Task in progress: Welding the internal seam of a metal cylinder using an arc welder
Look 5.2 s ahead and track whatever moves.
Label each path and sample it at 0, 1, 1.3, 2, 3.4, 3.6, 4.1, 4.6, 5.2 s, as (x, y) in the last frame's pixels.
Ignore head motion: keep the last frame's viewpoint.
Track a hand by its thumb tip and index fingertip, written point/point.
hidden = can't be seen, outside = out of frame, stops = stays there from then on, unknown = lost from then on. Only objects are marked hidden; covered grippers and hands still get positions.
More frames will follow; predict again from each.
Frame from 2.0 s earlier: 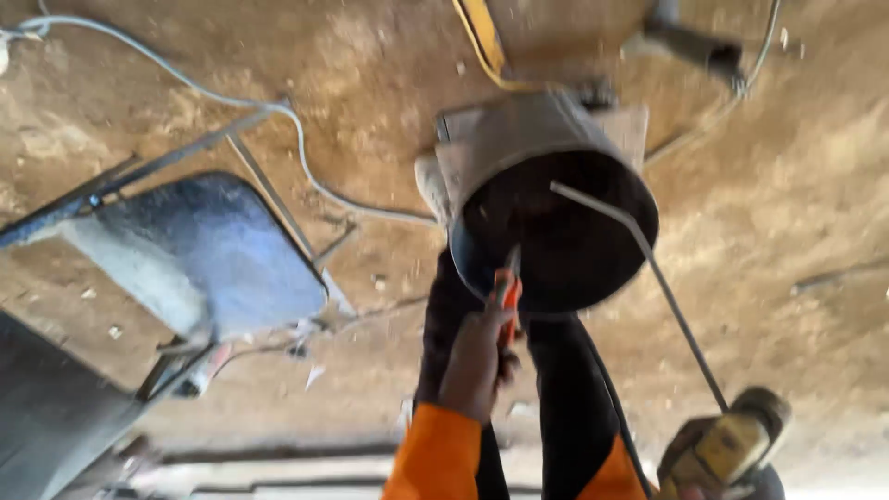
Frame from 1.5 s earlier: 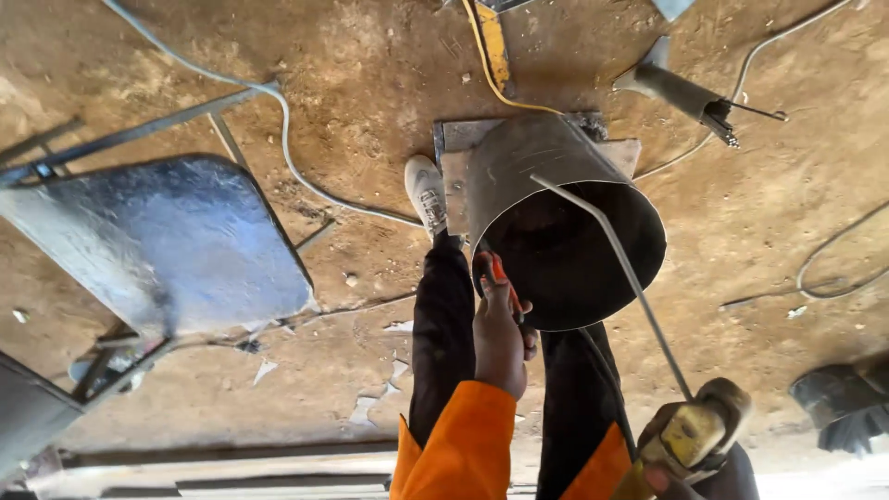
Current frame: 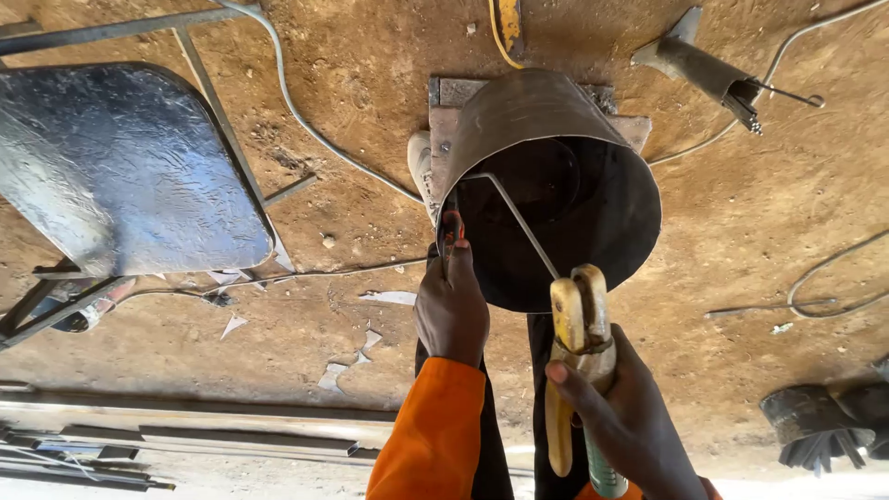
yellow electrode holder with welding rod: (581, 354) (559, 319) (561, 318) (557, 318) (561, 323) (558, 323) (551, 324) (563, 321) (548, 322)
right hand: (552, 366)/(566, 352) (530, 316)/(541, 313) (535, 316)/(547, 325) (531, 315)/(539, 320) (534, 316)/(542, 322) (530, 313)/(538, 324) (524, 319)/(533, 328) (538, 313)/(545, 326) (521, 316)/(529, 320)

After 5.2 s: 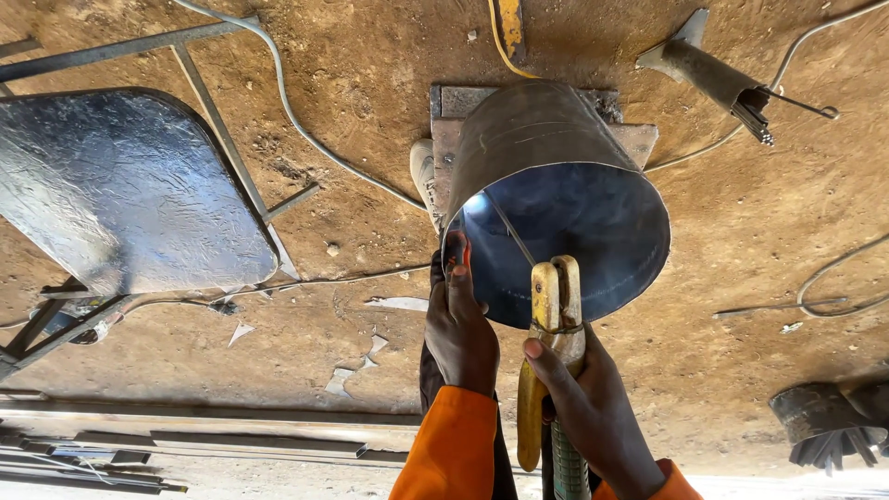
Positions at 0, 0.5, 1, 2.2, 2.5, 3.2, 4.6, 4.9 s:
yellow electrode holder with welding rod: (556, 347) (575, 343) (560, 347) (560, 351) (556, 350) (561, 351) (557, 350) (554, 348)
left hand: (454, 271)/(477, 279) (455, 270)/(473, 273) (455, 271)/(466, 263) (456, 271)/(469, 265) (455, 269)/(476, 269) (456, 270)/(470, 265) stops
right hand: (528, 342)/(536, 343) (547, 338)/(553, 352) (533, 343)/(541, 348) (532, 346)/(539, 340) (529, 346)/(534, 335) (532, 345)/(542, 346) (528, 344)/(536, 335) (526, 343)/(533, 329)

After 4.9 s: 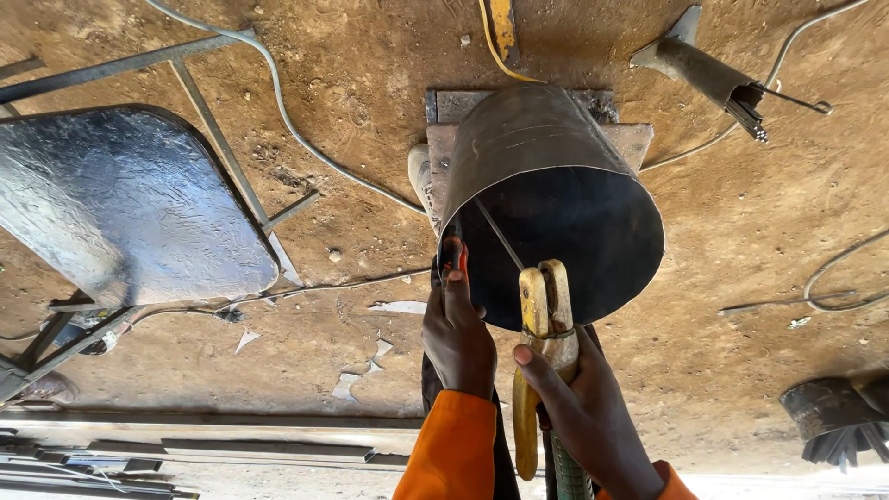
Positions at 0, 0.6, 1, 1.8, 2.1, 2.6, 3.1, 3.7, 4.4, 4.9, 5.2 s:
yellow electrode holder with welding rod: (549, 351) (576, 338) (562, 346) (557, 352) (571, 343) (553, 345) (558, 345) (551, 341) stops
left hand: (449, 276)/(462, 266) (451, 276)/(470, 275) (450, 276)/(468, 272) (450, 278)/(470, 275) (450, 276)/(470, 278) (450, 276)/(470, 275) (451, 277)/(474, 281) (451, 274)/(468, 267) (450, 274)/(472, 276) stops
right hand: (520, 347)/(529, 333) (547, 326)/(550, 331) (537, 336)/(543, 354) (533, 345)/(538, 350) (548, 334)/(547, 348) (529, 334)/(533, 338) (533, 336)/(540, 348) (527, 330)/(527, 323) (531, 327)/(533, 330) (524, 327)/(524, 319) (526, 329)/(523, 328)

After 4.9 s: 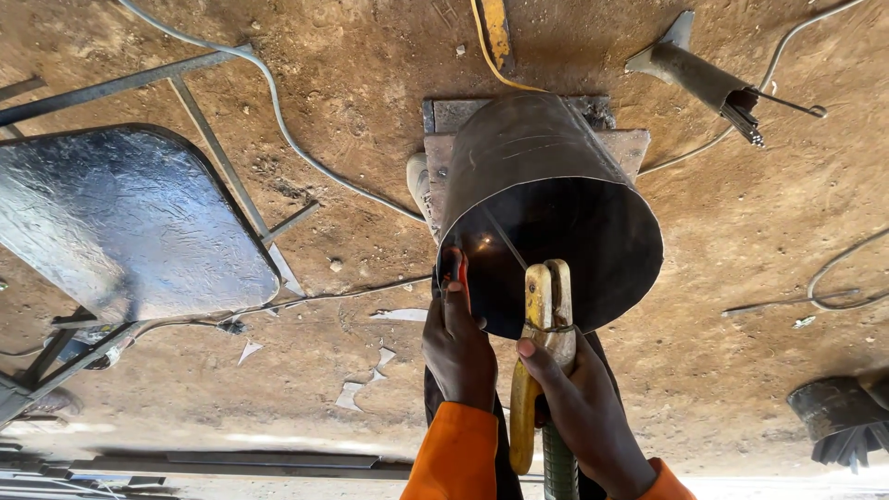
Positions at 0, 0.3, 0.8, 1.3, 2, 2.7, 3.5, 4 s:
left hand: (449, 286)/(476, 295) (450, 289)/(476, 292) (450, 288)/(477, 299) (450, 286)/(474, 287) (453, 297)/(477, 311) (450, 287)/(475, 289) (449, 290)/(474, 293) (449, 286)/(464, 273)
right hand: (523, 340)/(523, 331) (525, 342)/(523, 340) (535, 338)/(537, 345) (523, 338)/(523, 339) (512, 349)/(531, 356) (533, 343)/(535, 347) (542, 341)/(543, 347) (526, 340)/(524, 339)

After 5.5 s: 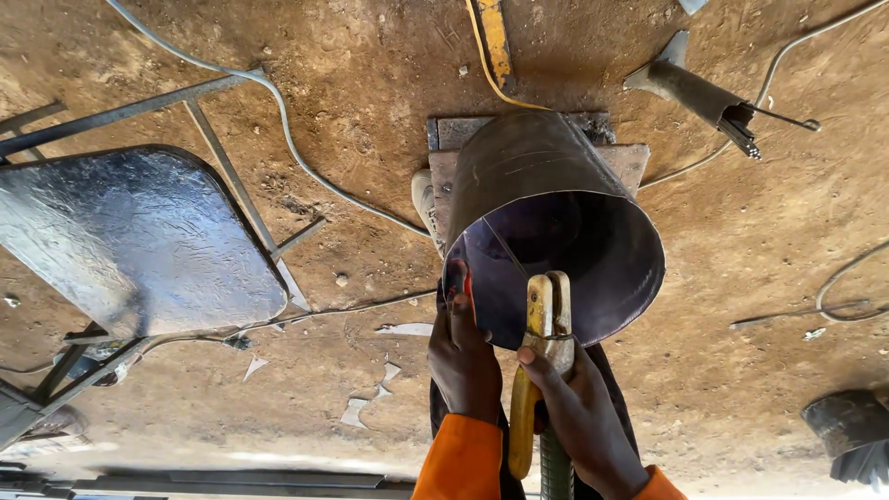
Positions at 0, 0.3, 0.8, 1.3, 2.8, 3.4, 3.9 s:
left hand: (456, 300)/(474, 295) (455, 298)/(482, 315) (454, 297)/(481, 307) (455, 301)/(479, 302) (457, 298)/(479, 301) (455, 297)/(483, 311) (453, 299)/(480, 312)

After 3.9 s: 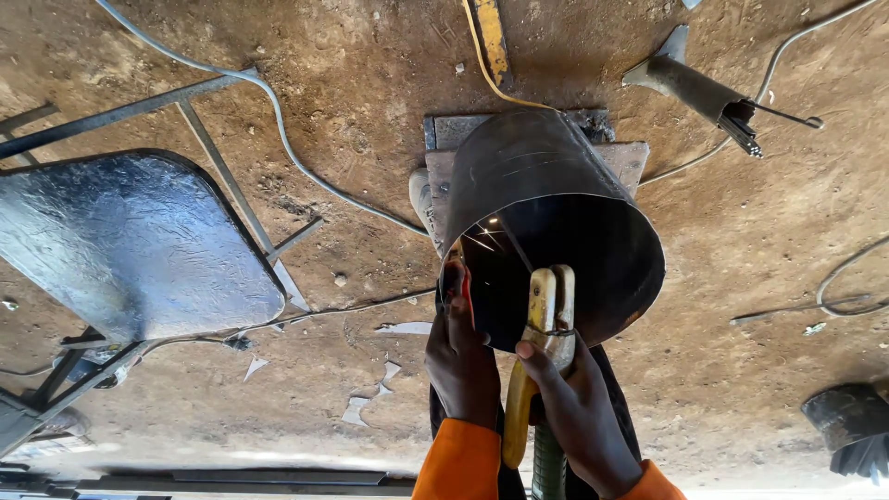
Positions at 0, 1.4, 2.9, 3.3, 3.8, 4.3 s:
right hand: (521, 345)/(528, 346) (522, 343)/(526, 333) (511, 339)/(514, 340) (510, 342)/(516, 347) (514, 336)/(518, 331) (508, 334)/(515, 336)

